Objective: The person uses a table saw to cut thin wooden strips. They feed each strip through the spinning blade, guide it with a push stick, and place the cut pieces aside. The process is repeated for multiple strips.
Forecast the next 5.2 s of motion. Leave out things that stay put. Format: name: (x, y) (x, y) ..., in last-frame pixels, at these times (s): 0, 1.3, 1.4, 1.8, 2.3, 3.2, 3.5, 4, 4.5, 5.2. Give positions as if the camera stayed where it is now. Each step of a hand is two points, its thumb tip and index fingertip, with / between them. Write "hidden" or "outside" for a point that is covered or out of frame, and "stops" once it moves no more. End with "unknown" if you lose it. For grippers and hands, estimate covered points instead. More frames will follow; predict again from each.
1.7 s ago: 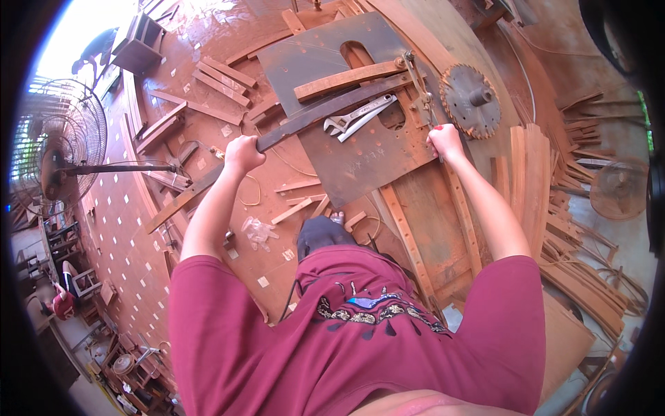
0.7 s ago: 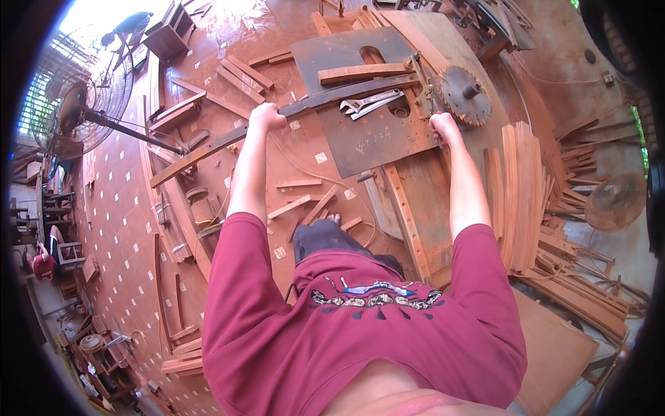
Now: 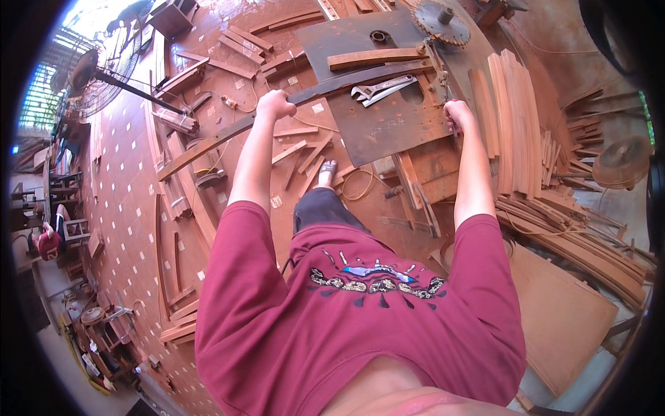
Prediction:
short curved wooden strip: (375, 56) (375, 64) (372, 54) (363, 31) (353, 16) (367, 31) (382, 59) (402, 82) (403, 94) (375, 61)
left hand: (290, 113)/(286, 107) (289, 128)/(286, 129) (285, 115)/(284, 118) (271, 90)/(267, 93) (266, 74)/(269, 65) (294, 80)/(291, 79) (312, 83)/(309, 74) (389, 96)/(375, 79) (398, 113)/(382, 95) (280, 83)/(269, 101)
right hand: (446, 111)/(448, 114) (447, 125)/(447, 130) (445, 113)/(445, 118) (439, 83)/(440, 90) (436, 62)/(441, 63) (432, 78)/(434, 80) (449, 111)/(448, 114) (460, 136)/(460, 133) (461, 149)/(460, 152) (443, 108)/(441, 115)

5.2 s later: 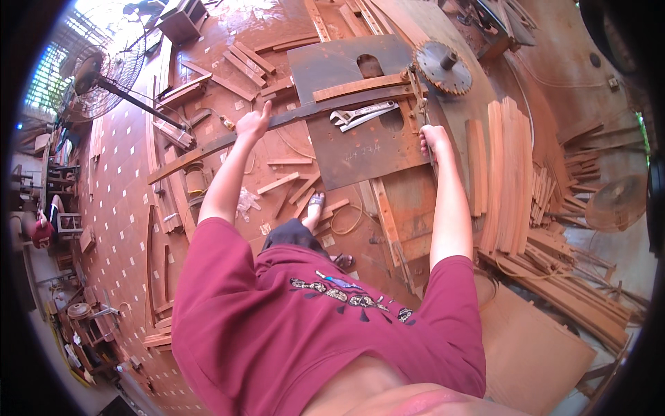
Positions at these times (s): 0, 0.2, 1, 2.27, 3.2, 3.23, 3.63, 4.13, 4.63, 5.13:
short curved wooden strip: (359, 86) (356, 77) (350, 52) (362, 93) (380, 131) (378, 130) (360, 95) (344, 65) (336, 53) (348, 60)
left hand: (270, 104)/(261, 121) (269, 99)/(255, 118) (271, 74)/(259, 92) (278, 121)/(266, 136) (288, 162)/(276, 176) (286, 160)/(274, 174) (267, 129)/(257, 143) (261, 92)/(251, 107) (251, 85)/(243, 99) (266, 84)/(257, 96)
right hand: (423, 132)/(421, 139) (416, 119)/(418, 126) (413, 88)/(421, 93) (431, 133)/(435, 134) (441, 181)/(444, 189) (439, 179)/(442, 186) (425, 143)/(431, 147) (407, 108)/(408, 113) (403, 92)/(411, 97) (413, 98)/(418, 101)

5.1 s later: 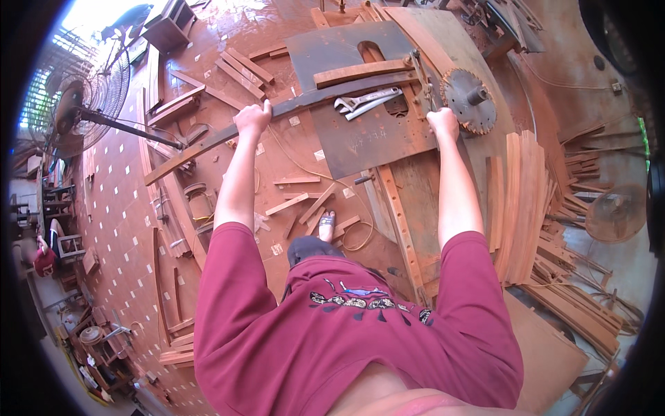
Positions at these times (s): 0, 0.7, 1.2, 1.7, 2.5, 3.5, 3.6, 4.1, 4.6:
short curved wooden strip: (362, 71) (384, 117) (396, 126) (399, 144) (378, 134) (361, 71) (364, 68) (364, 84) (380, 109)
left hand: (267, 100)/(258, 113) (285, 151)/(274, 163) (299, 158)/(288, 171) (297, 184)/(289, 197) (276, 170)/(269, 182) (263, 111)/(253, 126) (270, 108)/(256, 126) (270, 117)/(262, 143) (286, 142)/(278, 167)
right hand: (434, 115)/(437, 118) (447, 168)/(449, 169) (456, 175)/(461, 177) (472, 202)/(475, 195) (452, 187)/(460, 182) (431, 125)/(435, 125) (432, 127)/(434, 128) (435, 133)/(437, 137) (447, 159)/(444, 162)

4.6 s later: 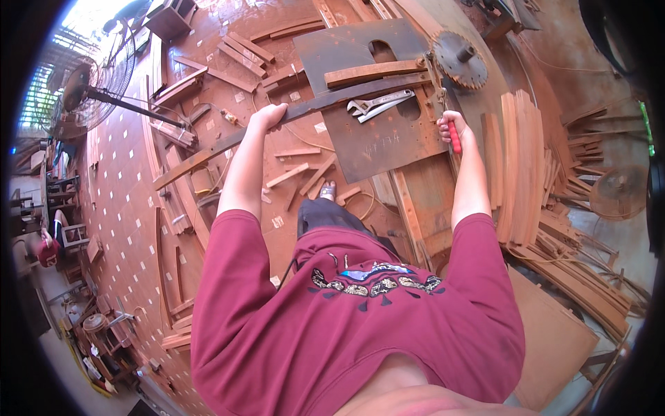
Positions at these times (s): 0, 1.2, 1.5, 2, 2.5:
short curved wooden strip: (374, 71) (369, 82) (362, 73) (353, 52) (346, 31)
left hand: (286, 104)/(278, 127) (277, 121)/(271, 135) (268, 115)/(263, 127) (259, 94)/(254, 108) (251, 72)/(244, 86)
right hand: (442, 119)/(440, 122) (449, 136)/(453, 138) (442, 130)/(446, 133) (427, 110)/(429, 115) (425, 83)/(430, 91)

